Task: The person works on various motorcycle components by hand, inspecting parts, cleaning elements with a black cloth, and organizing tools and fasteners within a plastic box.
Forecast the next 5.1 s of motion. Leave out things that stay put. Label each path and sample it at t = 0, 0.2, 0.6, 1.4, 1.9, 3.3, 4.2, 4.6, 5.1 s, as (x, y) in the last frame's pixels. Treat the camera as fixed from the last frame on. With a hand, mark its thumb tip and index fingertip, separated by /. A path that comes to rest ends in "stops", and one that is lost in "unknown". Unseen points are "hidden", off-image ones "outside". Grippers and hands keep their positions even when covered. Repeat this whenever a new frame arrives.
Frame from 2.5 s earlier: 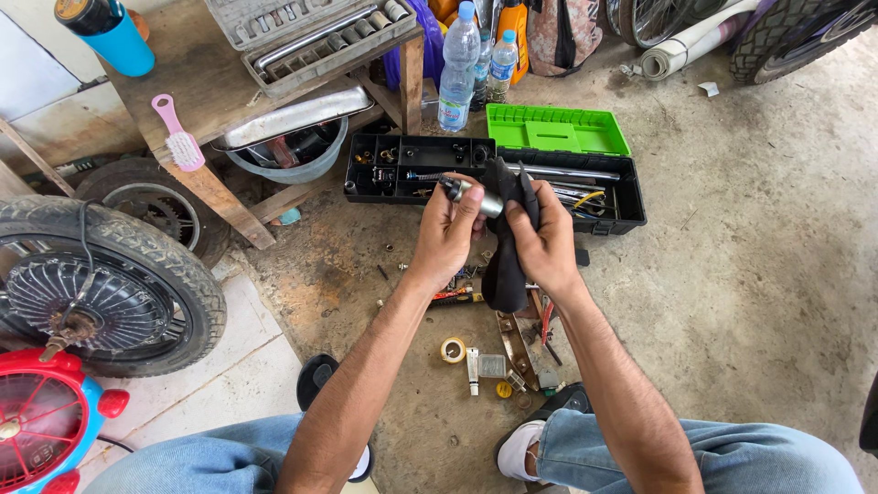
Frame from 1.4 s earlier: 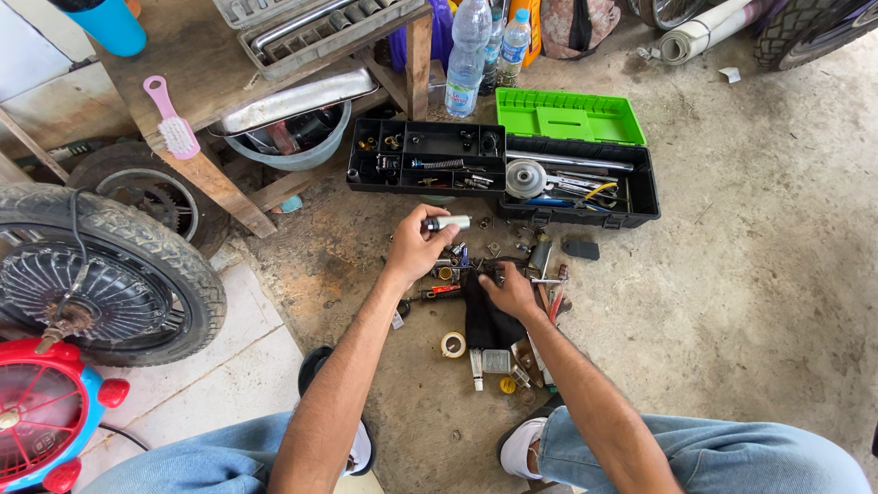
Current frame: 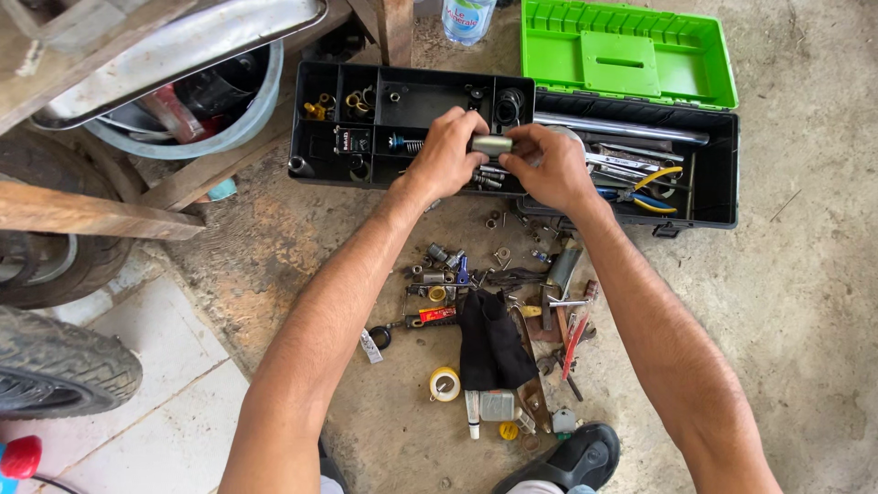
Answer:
silver metal cylinder part: (491, 144) (485, 127) (472, 130) (465, 139) stops
round brass-coloured cap: (436, 294) (436, 294) (436, 294) (436, 294) hidden (507, 279) (470, 269) (284, 159) (251, 111)
left hand: (486, 161)/(483, 136) (479, 142)/(477, 119) (460, 133)/(467, 122) (465, 146)/(453, 143) (448, 286)/(448, 267) (522, 292)/(505, 290) (487, 286)/(468, 255) (302, 168)/(270, 151) (274, 119)/(234, 104)
right hand: (505, 160)/(510, 136) (498, 143)/(505, 120) (486, 140)/(491, 126) (518, 168)/(523, 161) (503, 283)/(508, 276) (519, 255)/(502, 259) (483, 243)/(474, 254) (403, 216)/(401, 223) (375, 192)/(379, 203)

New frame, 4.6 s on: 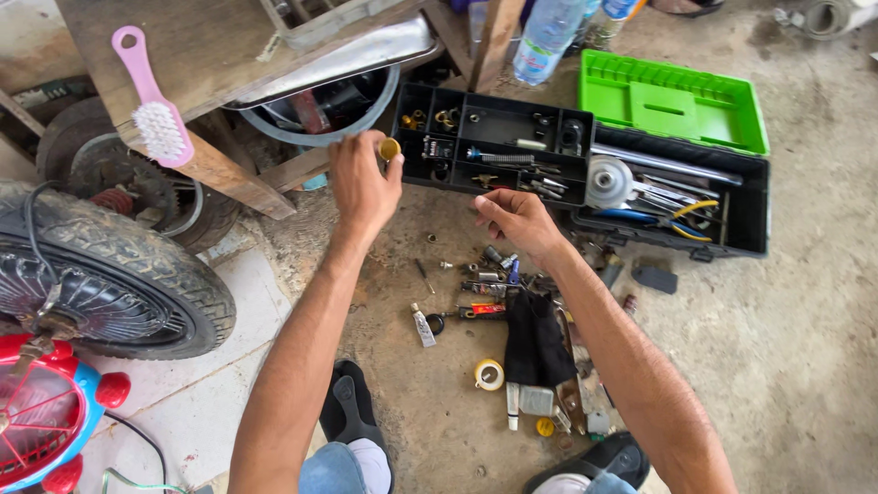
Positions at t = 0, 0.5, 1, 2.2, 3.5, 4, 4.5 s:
black cloth: (536, 342) (536, 342) (536, 342) (536, 342) (532, 348) (537, 344) (615, 281)
round brass-coloured cap: (390, 148) (359, 113) (347, 116) (341, 126) stops
small thin metal pin: hidden hidden hidden hidden (478, 237) (471, 234) (516, 226)
left hand: (401, 157)/(382, 140) (376, 121)/(349, 106) (402, 137)/(387, 130) (523, 262)/(532, 258) (475, 243)/(481, 247) (469, 238)/(475, 242) (516, 231)/(517, 228)
right hand: (479, 201)/(474, 209) (453, 183)/(452, 194) (490, 185)/(484, 193) (584, 272)/(582, 275) (518, 301)/(534, 297) (535, 318)/(559, 299) (613, 243)/(614, 222)

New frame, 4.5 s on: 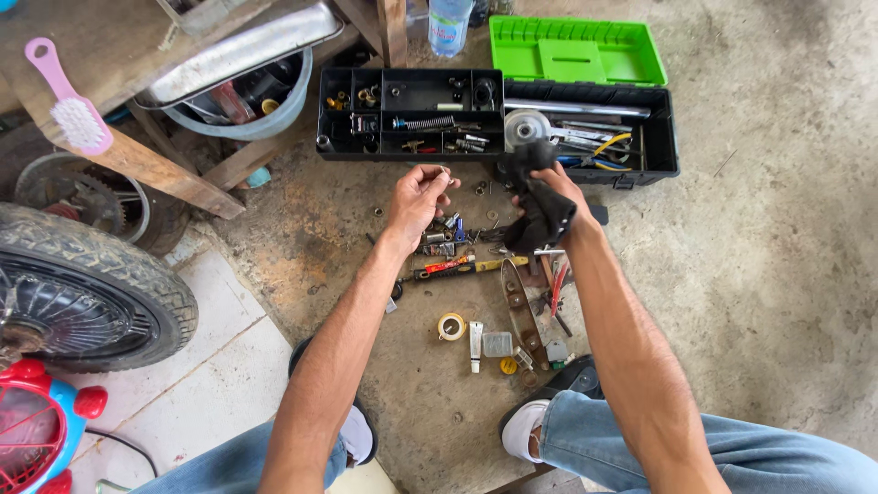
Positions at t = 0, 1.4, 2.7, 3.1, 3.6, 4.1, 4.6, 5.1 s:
black cloth: (535, 203) (586, 255) (593, 250) (557, 215) (522, 197) (540, 178) (526, 159) (508, 162)
small thin metal pin: (446, 173) (492, 186) (515, 210) (493, 176) (457, 147) hidden hidden hidden
left hand: (446, 176)/(448, 175) (492, 188)/(500, 180) (517, 217)/(507, 200) (491, 183)/(485, 171) (458, 151)/(457, 146) (488, 145)/(477, 144) (514, 175)/(499, 170) (488, 164)/(486, 155)
right hand: (533, 173)/(533, 156) (595, 143)/(545, 150) (606, 150)/(571, 155) (572, 153)/(542, 163) (532, 169)/(515, 183) (558, 159)/(543, 166) (534, 133)/(536, 129) (550, 117)/(581, 64)

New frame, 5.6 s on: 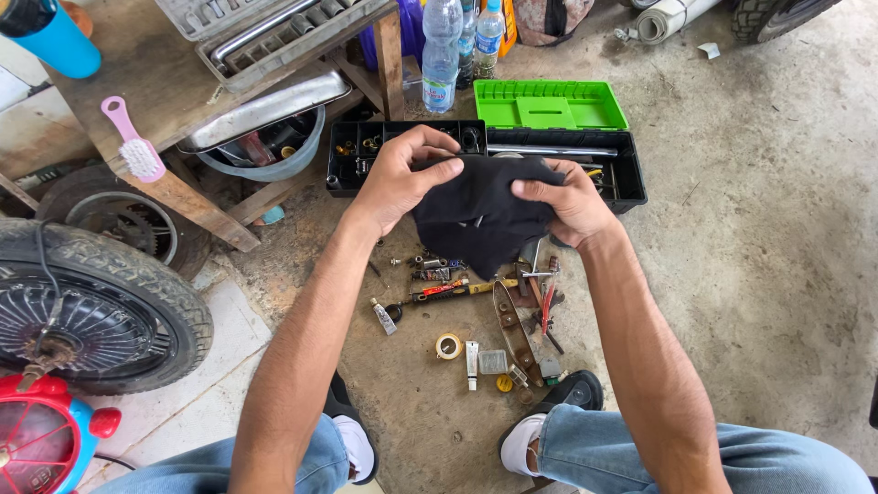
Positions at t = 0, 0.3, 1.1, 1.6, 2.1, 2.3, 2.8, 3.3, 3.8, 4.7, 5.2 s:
black cloth: (483, 209) (496, 209) (463, 212) (510, 210) (457, 184) (449, 184) (463, 208) (469, 200) (513, 200) (571, 266) (595, 276)
left hand: (461, 172)/(458, 150) (468, 200)/(458, 163) (412, 160)/(444, 173) (443, 168)/(446, 166) (436, 162)/(433, 167) (443, 168)/(437, 170) (445, 180)/(436, 150) (432, 155)/(445, 186) (497, 174)/(481, 202) (474, 247)/(464, 250) (480, 248)/(470, 250)
right hand: (515, 188)/(511, 169) (529, 165)/(522, 157) (508, 227)/(491, 204) (441, 245)/(453, 168) (571, 171)/(547, 156) (528, 176)/(527, 155) (473, 222)/(481, 192) (467, 219)/(469, 193) (514, 199)/(510, 194) (574, 275)/(602, 256) (527, 277)/(531, 269)

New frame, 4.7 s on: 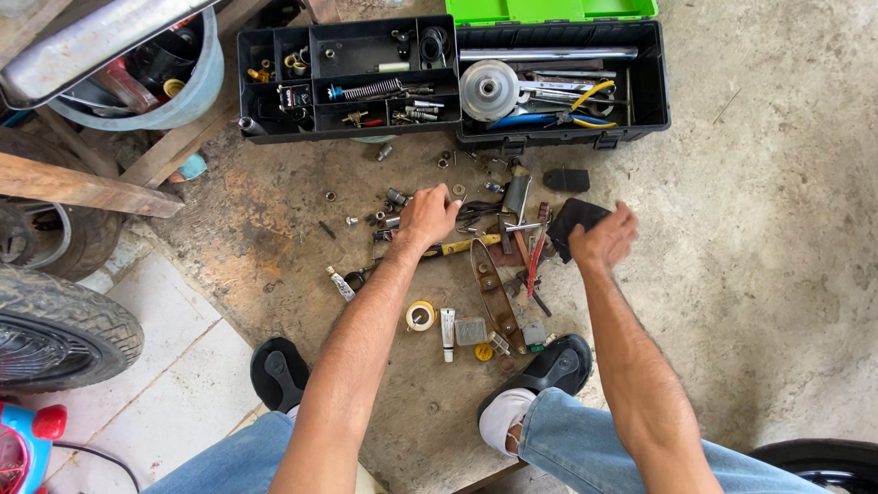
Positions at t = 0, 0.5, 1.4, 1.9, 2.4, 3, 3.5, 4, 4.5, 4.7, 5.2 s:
black cloth: (576, 226) (605, 251) stops
silver L-shaped wrench: (523, 226) (518, 227) (463, 165) (469, 211) (460, 222) (479, 190) (482, 172) (457, 145) (378, 125) (334, 127) (325, 121)
red-handled toothbrush: (536, 257) (536, 257) (536, 257) (536, 257) (536, 257) (536, 257) (540, 272) (535, 250) (471, 200) (418, 226) (393, 193)
left hand: (458, 203)/(445, 205) (465, 205)/(453, 207) (444, 217)/(435, 197) (412, 225)/(425, 215) (404, 218)/(424, 207) (463, 207)/(460, 209) (468, 192)/(466, 195) (449, 173)/(450, 176) (375, 166)/(384, 169) (336, 166)/(351, 167) (327, 168)/(346, 159)
right hand: (578, 228)/(614, 206) (522, 234)/(528, 224) (478, 146)/(463, 142) (496, 189)/(490, 179) (465, 214)/(467, 199) (519, 189)/(518, 187) (538, 249)/(551, 252) (541, 224)/(541, 230) (488, 158)/(477, 144) (451, 153)/(433, 125) (443, 125)/(415, 94)

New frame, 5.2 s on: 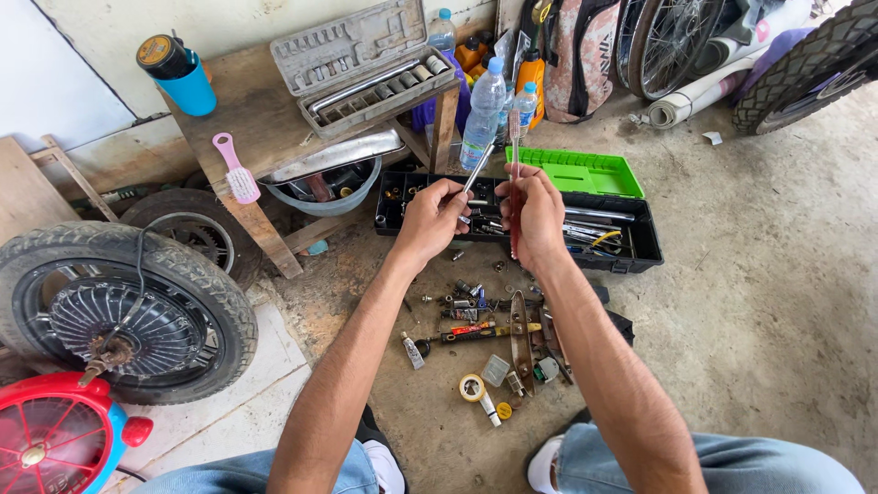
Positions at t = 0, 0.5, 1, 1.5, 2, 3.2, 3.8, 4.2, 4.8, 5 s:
silver L-shaped wrench: (477, 169) (499, 161) (523, 191) (511, 192) (509, 193) (489, 208) (499, 201) (503, 207) (494, 201) (492, 198)
red-handled toothbrush: (516, 182) (517, 207) (583, 184) (586, 187) (530, 219) (534, 212) (539, 212) (530, 217) (534, 219) (537, 214)
left hand: (465, 195)/(471, 196) (483, 191)/(489, 191) (503, 211)/(506, 214) (493, 208)/(495, 214) (489, 211)/(488, 212) (489, 207)/(499, 208) (498, 215)/(503, 223) (501, 218)/(504, 222) (498, 209)/(485, 216) (494, 209)/(482, 217)
right hand: (522, 181)/(509, 169) (520, 219)/(507, 216) (580, 202)/(561, 213) (582, 196)/(568, 218) (532, 228)/(525, 249) (530, 228)/(511, 248) (537, 223)/(525, 251) (532, 227)/(524, 255) (531, 226)/(530, 252) (535, 225)/(531, 250)

